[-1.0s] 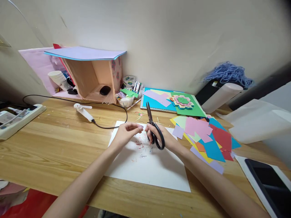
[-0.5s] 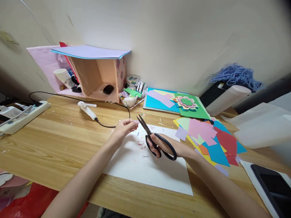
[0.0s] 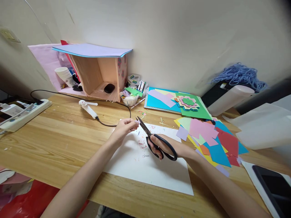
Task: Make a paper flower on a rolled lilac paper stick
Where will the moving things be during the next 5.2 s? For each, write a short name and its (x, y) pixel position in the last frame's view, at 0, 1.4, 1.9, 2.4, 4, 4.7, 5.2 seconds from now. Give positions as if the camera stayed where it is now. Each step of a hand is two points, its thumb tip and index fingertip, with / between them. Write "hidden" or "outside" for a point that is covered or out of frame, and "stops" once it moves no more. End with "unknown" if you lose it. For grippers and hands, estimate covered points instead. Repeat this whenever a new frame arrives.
black scissors: (153, 137) (158, 130) (164, 122) (164, 122) (167, 124) stops
small lilac paper cutout: (138, 122) (140, 123) (143, 125) (145, 129) hidden hidden (139, 131)
layered multicolor paper flower: (187, 102) (187, 102) (187, 102) (187, 102) (177, 99) (146, 127) (67, 137)
left hand: (140, 123)/(136, 127) (141, 123)/(139, 125) (144, 125)/(144, 125) (148, 127)/(146, 131) (147, 127)/(145, 129) (124, 127)/(129, 129) (60, 140)/(65, 139)
right hand: (151, 136)/(154, 150) (150, 130)/(157, 137) (167, 124)/(170, 125) (168, 122)/(172, 123) (187, 93)/(186, 95) (156, 124)/(151, 118) (100, 119)/(102, 117)

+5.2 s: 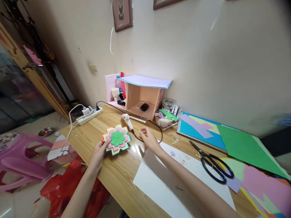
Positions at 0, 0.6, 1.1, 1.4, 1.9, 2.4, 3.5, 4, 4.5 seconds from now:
layered multicolor paper flower: (117, 139) (110, 133) (110, 134) (110, 133) (110, 134) (110, 134) (105, 140) (130, 149) (162, 134)
white hot glue gun: (128, 121) (130, 122) (126, 135) (126, 135) (126, 135) (125, 135) (128, 117) (125, 119) (125, 119)
left hand: (112, 140)/(112, 139) (104, 133)/(105, 135) (105, 134)/(106, 136) (105, 134)/(106, 137) (105, 134)/(106, 135) (105, 134)/(106, 136) (99, 142)/(99, 144) (123, 148)/(126, 147) (156, 132)/(158, 132)
right hand: (139, 131)/(140, 131) (130, 129)/(130, 130) (124, 144)/(129, 149) (125, 144)/(129, 149) (125, 145)/(129, 149) (125, 145)/(130, 149) (127, 123)/(127, 123) (129, 131)/(131, 127) (175, 152)/(178, 151)

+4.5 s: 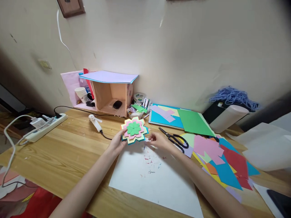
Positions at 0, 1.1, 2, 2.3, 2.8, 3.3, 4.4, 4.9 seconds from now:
small lilac paper cutout: (147, 140) (146, 138) (145, 140) (144, 139) (144, 138) (143, 141) stops
layered multicolor paper flower: (134, 129) (141, 136) (142, 140) (143, 140) (143, 139) (142, 141) stops
left hand: (127, 129)/(129, 128) (136, 135)/(137, 134) (139, 137)/(140, 135) (140, 138)/(140, 137) (138, 137)/(139, 136) (142, 142)/(139, 138) (143, 142)/(139, 139) (141, 142)/(138, 137)
right hand: (147, 142)/(150, 141) (148, 139)/(147, 140) (148, 139)/(147, 140) (147, 140)/(146, 140) (146, 137)/(147, 132) (144, 140)/(147, 131) (143, 141)/(147, 132) (147, 135)/(148, 136)

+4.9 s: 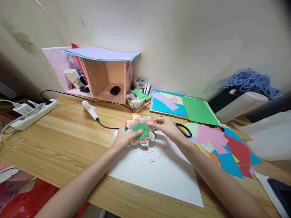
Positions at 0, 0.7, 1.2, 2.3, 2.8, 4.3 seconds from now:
small lilac paper cutout: (141, 130) (141, 130) (142, 131) (139, 128) (139, 128) (137, 126)
layered multicolor paper flower: (140, 131) (140, 131) (141, 132) (139, 128) (139, 128) (137, 126)
left hand: (141, 132)/(138, 126) (142, 131)/(138, 127) (143, 132)/(138, 127) (141, 129)/(136, 124) (141, 129)/(136, 124) (138, 127)/(133, 122)
right hand: (148, 124)/(149, 126) (160, 115)/(160, 117) (155, 118)/(154, 122) (156, 128)/(155, 132) (149, 128)/(152, 133) (150, 123)/(149, 126)

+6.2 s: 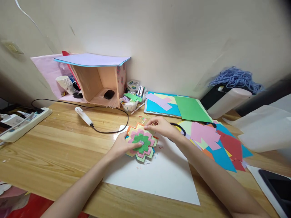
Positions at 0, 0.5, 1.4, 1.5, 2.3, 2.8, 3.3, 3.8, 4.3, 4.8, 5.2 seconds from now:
small lilac paper cutout: (141, 143) (139, 139) (139, 139) (139, 139) (142, 145) (142, 145) (139, 139) (133, 131) (135, 133) (134, 132) (131, 129)
layered multicolor paper flower: (141, 144) (139, 139) (139, 140) (139, 140) (142, 145) (143, 145) (139, 140) (134, 131) (135, 134) (134, 132) (131, 129)
left hand: (142, 144)/(139, 135) (139, 141)/(136, 134) (140, 141)/(137, 133) (140, 141)/(137, 133) (143, 146)/(140, 136) (143, 146)/(140, 135) (139, 141)/(137, 133) (134, 132)/(132, 128) (136, 134)/(135, 129) (135, 133)/(133, 130) (132, 130)/(131, 127)
right hand: (144, 128)/(146, 130) (163, 105)/(159, 107) (160, 128)/(160, 130) (160, 129)/(159, 130) (149, 129)/(148, 129) (151, 125)/(151, 123) (161, 114)/(163, 112) (158, 121)/(157, 118) (155, 125)/(156, 127) (193, 91)/(182, 91) (152, 122)/(152, 123)

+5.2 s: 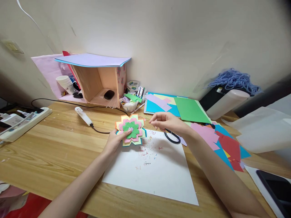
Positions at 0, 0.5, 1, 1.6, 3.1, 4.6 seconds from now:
left hand: (132, 130)/(131, 127) (132, 131)/(128, 127) (130, 129)/(128, 126) (130, 129)/(128, 126) (128, 128)/(128, 127) (125, 126)/(124, 126)
right hand: (152, 122)/(152, 123) (147, 130)/(149, 132) (152, 123)/(156, 126) (154, 126)/(151, 122) (149, 119)/(152, 118) (140, 100)/(138, 101)

